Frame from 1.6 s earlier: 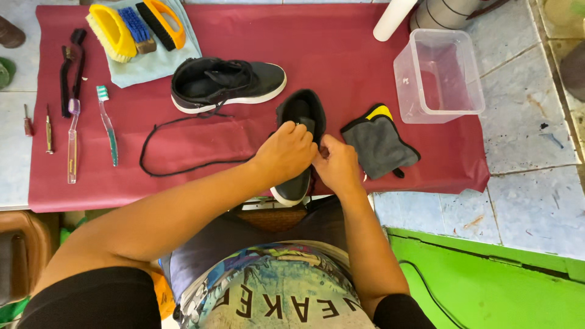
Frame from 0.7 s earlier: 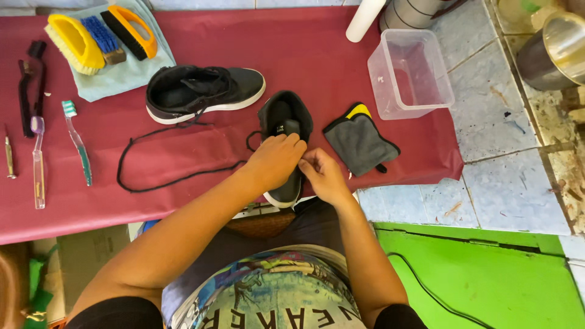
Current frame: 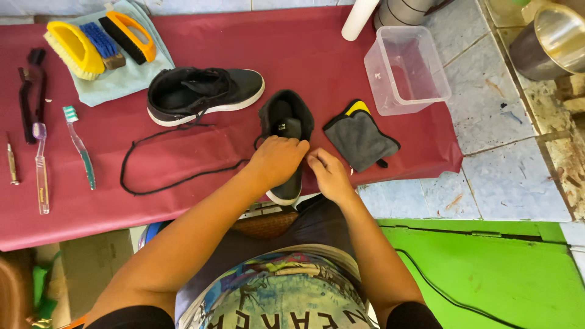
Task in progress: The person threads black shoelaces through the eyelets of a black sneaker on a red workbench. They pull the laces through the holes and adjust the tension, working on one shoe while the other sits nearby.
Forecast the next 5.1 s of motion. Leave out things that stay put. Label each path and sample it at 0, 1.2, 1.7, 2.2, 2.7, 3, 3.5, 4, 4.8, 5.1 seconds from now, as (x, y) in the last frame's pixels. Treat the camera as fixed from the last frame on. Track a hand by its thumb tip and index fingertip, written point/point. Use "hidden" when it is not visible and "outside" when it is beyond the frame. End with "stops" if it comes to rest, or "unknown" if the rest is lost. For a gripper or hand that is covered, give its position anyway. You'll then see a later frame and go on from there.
black shoelace: (174, 186) (193, 177) (192, 178) (183, 181) (184, 181) (181, 181) (184, 180) (195, 175) (182, 182) (184, 179)
left hand: (293, 155)/(299, 154) (292, 155)/(296, 157) (294, 155)/(297, 155) (290, 157)/(297, 156) (298, 147)/(297, 151) (294, 142)/(294, 140) (248, 104)/(242, 106) (293, 149)/(299, 140) (294, 147)/(300, 144) (300, 155)/(298, 146)
right hand: (310, 157)/(306, 161) (365, 194)/(364, 178) (368, 198)/(364, 190) (355, 193)/(351, 183) (343, 185)/(337, 180) (300, 140)/(309, 146) (309, 134)/(312, 145) (301, 151)/(305, 149) (308, 159)/(309, 155) (306, 163)/(306, 163)

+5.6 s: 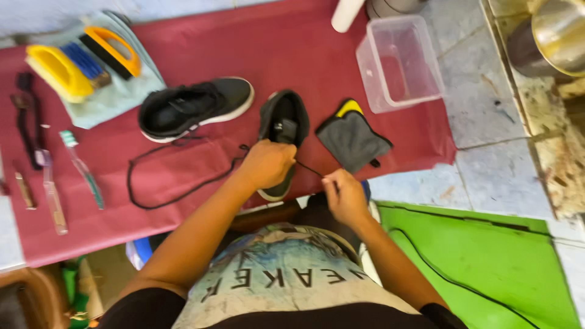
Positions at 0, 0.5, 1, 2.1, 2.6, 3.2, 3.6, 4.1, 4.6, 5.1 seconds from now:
black shoelace: (187, 194) (186, 194) (181, 198) (155, 210) (170, 203) (175, 201) (175, 203) (178, 200) (172, 202) (172, 202)
left hand: (294, 159)/(288, 160) (294, 162)/(288, 160) (287, 157)/(290, 157) (286, 157)/(290, 157) (286, 153)/(287, 155) (299, 164)/(294, 165) (297, 162)/(293, 164) (288, 159)/(302, 147) (286, 151)/(284, 154) (276, 132)/(274, 135)
right hand: (325, 181)/(327, 181) (332, 178)/(333, 179) (328, 178)/(331, 174) (314, 171)/(317, 168) (304, 169)/(306, 170) (305, 170)/(303, 173) (307, 170)/(309, 169) (312, 174)/(313, 174) (310, 159)/(309, 152) (287, 151)/(288, 150)

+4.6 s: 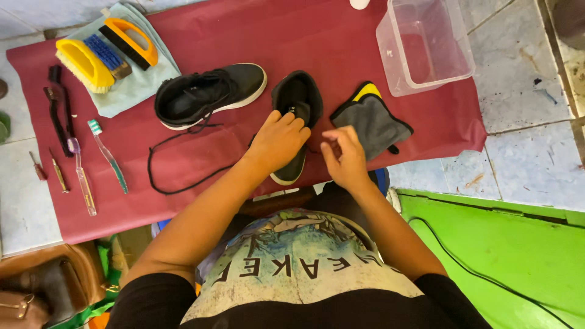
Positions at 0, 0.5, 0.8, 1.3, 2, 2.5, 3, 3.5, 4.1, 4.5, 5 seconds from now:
black sneaker with white sole: (294, 126) (289, 124) (287, 130) (292, 127) (294, 127) (293, 125) (292, 129) (294, 128) (294, 138) stops
black shoelace: (192, 186) (192, 186) (186, 188) (193, 184) (194, 184) (194, 185) (188, 188) (192, 185) (171, 192) (191, 186) (181, 193)
left hand: (299, 136)/(298, 139) (288, 116)/(286, 120) (286, 106)/(286, 110) (293, 133)/(295, 130) (293, 136)/(291, 137) (291, 135)/(294, 134) (298, 141)/(294, 138) (296, 139)/(292, 138) (278, 142)/(294, 117) (254, 158)/(254, 133) (240, 174)/(234, 162)
right hand: (324, 144)/(323, 136) (300, 136)/(301, 135) (300, 144)/(301, 143) (309, 142)/(314, 142) (305, 150)/(309, 153) (304, 150)/(304, 148) (307, 147)/(304, 135) (304, 144)/(303, 146) (297, 162)/(293, 154) (298, 154)/(310, 152) (297, 153)/(311, 152)

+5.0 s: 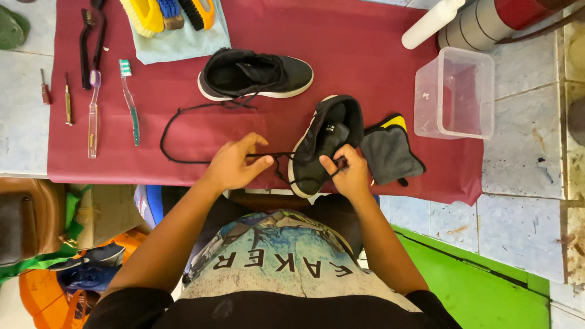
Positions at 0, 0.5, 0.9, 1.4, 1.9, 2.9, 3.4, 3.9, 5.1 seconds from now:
black sneaker with white sole: (324, 144) (321, 143) (315, 140) (318, 139) (316, 137) (305, 135) (306, 132) (308, 133) (308, 139)
black shoelace: (197, 162) (209, 136) (212, 138) (206, 130) (196, 129) (187, 125) (184, 120) (185, 117) (187, 124)
left hand: (270, 160)/(265, 147) (185, 119)/(174, 118) (195, 132)/(191, 120) (295, 152)/(296, 145) (294, 151)/(291, 149) (254, 149)/(253, 150) (289, 144)/(290, 138) (278, 139)/(285, 134) (285, 150)/(283, 146)
right hand: (323, 157)/(336, 160) (319, 155)/(334, 159) (315, 156)/(324, 150) (404, 127)/(386, 99) (301, 144)/(307, 145) (301, 140)/(306, 143) (300, 142)/(301, 139) (300, 130)/(303, 131) (334, 127)/(341, 125)

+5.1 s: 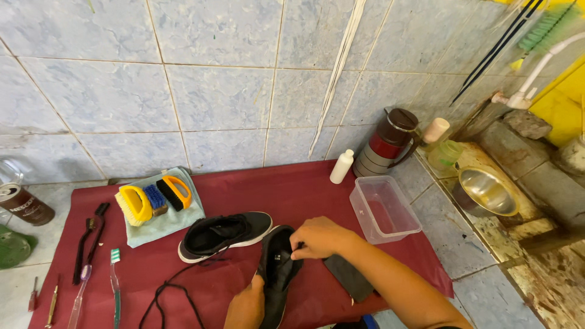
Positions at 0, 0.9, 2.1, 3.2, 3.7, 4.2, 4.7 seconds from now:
black shoelace: (169, 291) (167, 290) (171, 290) (177, 303) (176, 305) stops
left hand: (262, 292)/(259, 289) (253, 284)/(253, 286) (229, 316)/outside (270, 288)/(269, 283) (270, 288)/(266, 289) (249, 298)/(244, 301) (268, 291)/(263, 286)
right hand: (293, 257)/(298, 254) (311, 218)/(325, 224) (288, 255)/(293, 253) (284, 277)/(287, 276) (292, 268)/(295, 268) (291, 266)/(294, 268) (288, 267)/(290, 269)

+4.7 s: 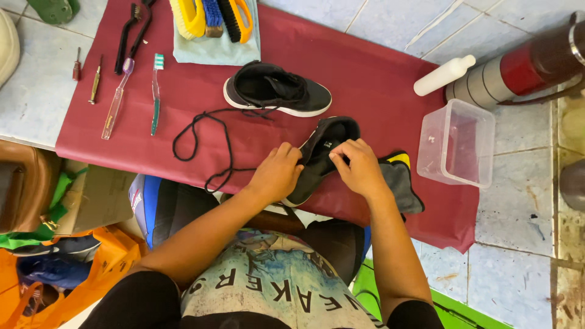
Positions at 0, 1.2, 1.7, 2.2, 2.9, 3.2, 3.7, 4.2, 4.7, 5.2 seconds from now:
black sneaker with white sole: (318, 160) (319, 160) (316, 158) (317, 156) (317, 156) (318, 157) (447, 116) (387, 49) (348, 41) (348, 41)
black shoelace: (208, 142) (208, 140) (201, 128) (207, 165) (207, 132) stops
left hand: (301, 168)/(298, 161) (298, 167)/(294, 165) (237, 161)/(239, 159) (230, 103)/(232, 102) (246, 171)/(234, 143) (270, 188)/(270, 163) (264, 187)/(261, 163) (276, 196)/(272, 177) stops
right hand: (333, 155)/(334, 158) (310, 164)/(314, 154) (299, 168)/(318, 149) (331, 183)/(334, 185) (342, 143)/(341, 142) (358, 168)/(343, 145) (441, 146)/(446, 132) (399, 69)/(406, 80) (335, 75)/(344, 61) (277, 91)/(282, 87)

